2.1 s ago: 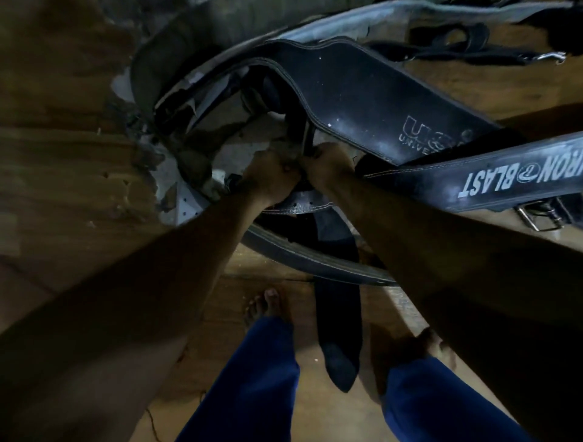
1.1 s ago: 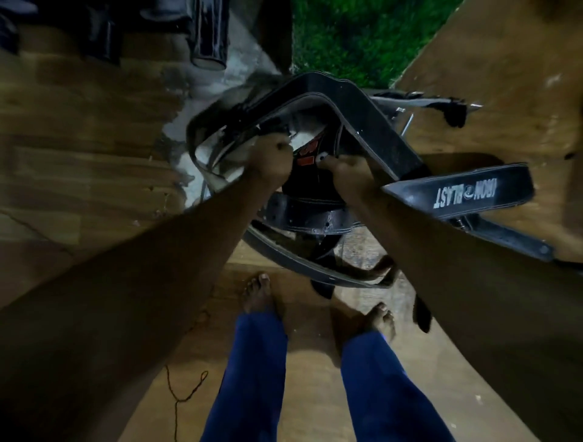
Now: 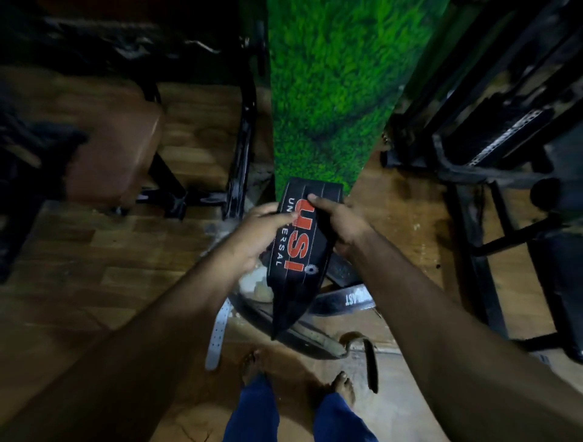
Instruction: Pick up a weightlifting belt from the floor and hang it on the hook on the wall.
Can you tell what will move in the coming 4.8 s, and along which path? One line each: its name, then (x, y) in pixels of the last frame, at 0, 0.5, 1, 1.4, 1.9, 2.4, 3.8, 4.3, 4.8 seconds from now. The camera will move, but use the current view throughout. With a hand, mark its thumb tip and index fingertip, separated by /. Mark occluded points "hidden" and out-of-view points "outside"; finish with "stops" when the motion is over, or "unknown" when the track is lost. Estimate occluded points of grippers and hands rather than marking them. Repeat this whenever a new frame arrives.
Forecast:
black suede belt with red USI logo: (301, 242) (314, 211) (321, 137) (420, 74) outside outside outside outside outside
left hand: (297, 212)/(300, 211) (309, 92)/(316, 92) outside outside unknown
right hand: (300, 202)/(300, 207) (365, 56)/(330, 85) outside outside unknown

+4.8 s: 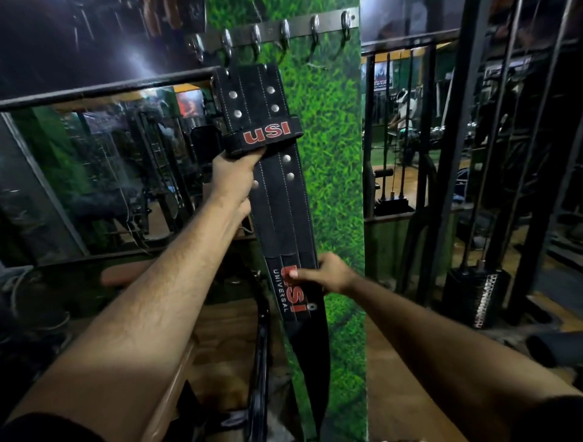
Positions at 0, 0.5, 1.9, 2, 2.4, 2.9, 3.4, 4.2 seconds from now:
black suede belt with red USI logo: (295, 287) (289, 333) (349, 265) (350, 255) (352, 241) (355, 240) (353, 253) (341, 249)
left hand: (269, 144)/(263, 145) (284, 194)/(279, 184) (319, 68)/(333, 83) (321, 54)/(336, 71) (326, 23)/(336, 48) (337, 73)/(344, 87) (345, 168)/(346, 174) (341, 296)/(341, 301)
right hand: (290, 275)/(300, 277) (291, 187)/(289, 179) (370, 76)/(362, 89) (374, 67)/(367, 75) (369, 34)/(368, 49) (370, 66)/(360, 93) (358, 166)/(358, 167) (355, 294)/(356, 292)

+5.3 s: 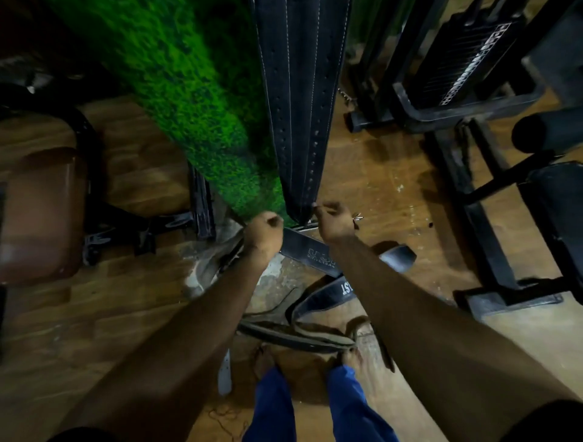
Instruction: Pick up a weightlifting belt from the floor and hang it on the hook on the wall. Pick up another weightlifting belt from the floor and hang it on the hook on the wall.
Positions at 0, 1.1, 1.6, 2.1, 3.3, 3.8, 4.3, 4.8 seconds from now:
plain black leather belt with white stitching: hidden (235, 258) (245, 259) (245, 256) (247, 270) (227, 280) (213, 258) (104, 166)
left hand: (280, 222)/(280, 222) (246, 262)/(247, 270) (250, 264)/(250, 264) (238, 257)/(241, 256) (230, 239)/(236, 245) (178, 235)/(199, 239) (66, 160)/(98, 154) unknown
right hand: (312, 204)/(321, 208) (254, 267)/(255, 271) (251, 253)/(251, 255) (251, 259)/(250, 257) (243, 248)/(242, 246) (208, 249)/(223, 250) (139, 195)/(164, 216) unknown

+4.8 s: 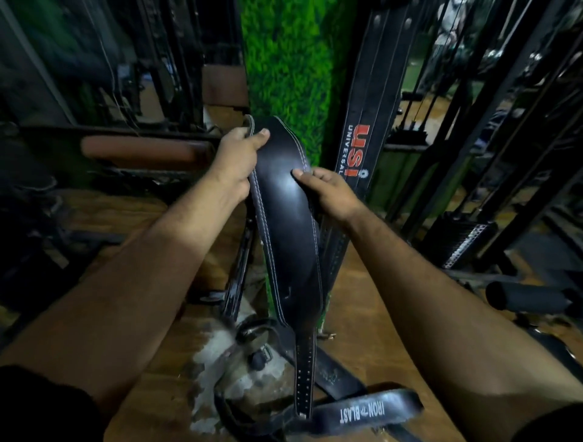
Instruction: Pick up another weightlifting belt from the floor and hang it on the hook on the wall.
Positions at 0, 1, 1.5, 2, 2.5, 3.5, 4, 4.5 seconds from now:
plain black leather belt with white stitching: (287, 223) (292, 243) (310, 236) (325, 216) (303, 202) (306, 210) (305, 202) (320, 210)
left hand: (270, 135)/(273, 135) (310, 110)/(308, 119) outside/(329, 35) (347, 106)/(331, 126) (345, 50)/(344, 59) outside outside/(289, 0) (295, 17)/(302, 32)
right hand: (293, 172)/(308, 185) (329, 78)/(328, 88) outside outside outside (297, 80)/(304, 83) (279, 113)/(282, 107) (301, 190)/(309, 190)

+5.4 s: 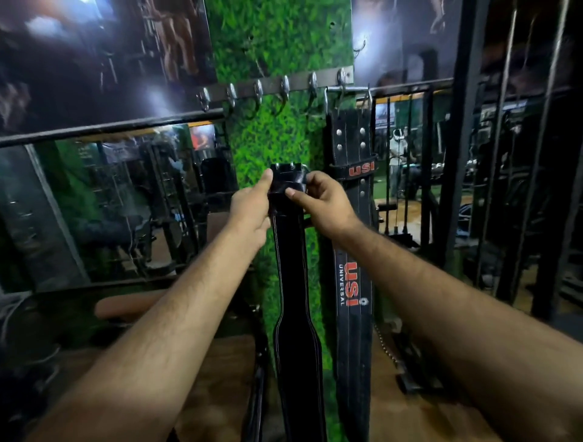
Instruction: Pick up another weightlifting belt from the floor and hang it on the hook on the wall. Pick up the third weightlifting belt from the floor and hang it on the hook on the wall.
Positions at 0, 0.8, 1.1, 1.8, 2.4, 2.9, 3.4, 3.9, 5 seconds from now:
plain black leather belt with white stitching: (299, 369) (307, 315) (312, 299) (329, 284) (332, 316) (326, 303) (327, 309) (337, 352) (342, 440)
left hand: (272, 172)/(278, 183) (279, 123)/(283, 129) (296, 97)/(301, 110) (297, 110)/(296, 123) (318, 183)/(319, 183) (322, 276)/(313, 279) (333, 370)/(312, 373) (342, 424)/(330, 430) outside
right hand: (288, 194)/(295, 191) (285, 144)/(307, 140) (308, 124)/(312, 125) (310, 124)/(312, 134) (320, 196)/(324, 208) (326, 292)/(324, 283) (326, 380)/(329, 378) (332, 436)/outside outside

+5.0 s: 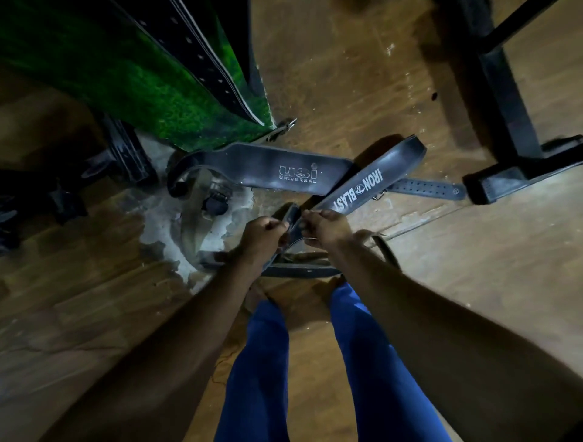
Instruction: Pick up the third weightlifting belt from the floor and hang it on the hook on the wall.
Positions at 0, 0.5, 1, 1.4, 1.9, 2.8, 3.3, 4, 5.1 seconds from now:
black Tenstar belt with tan lining: (191, 223) (190, 233) (193, 239) (191, 235) (232, 244) (182, 246) (115, 213) (77, 231) (34, 256)
left hand: (284, 225)/(285, 232) (246, 256)/(244, 254) (220, 274)/(217, 273) (211, 257)/(217, 258) (214, 277)/(207, 267) outside/(50, 305) unknown
right hand: (308, 216)/(303, 219) (272, 252)/(271, 253) (245, 270)/(246, 267) (220, 283)/(227, 272) (194, 255)/(201, 259) (74, 340)/(90, 337) unknown

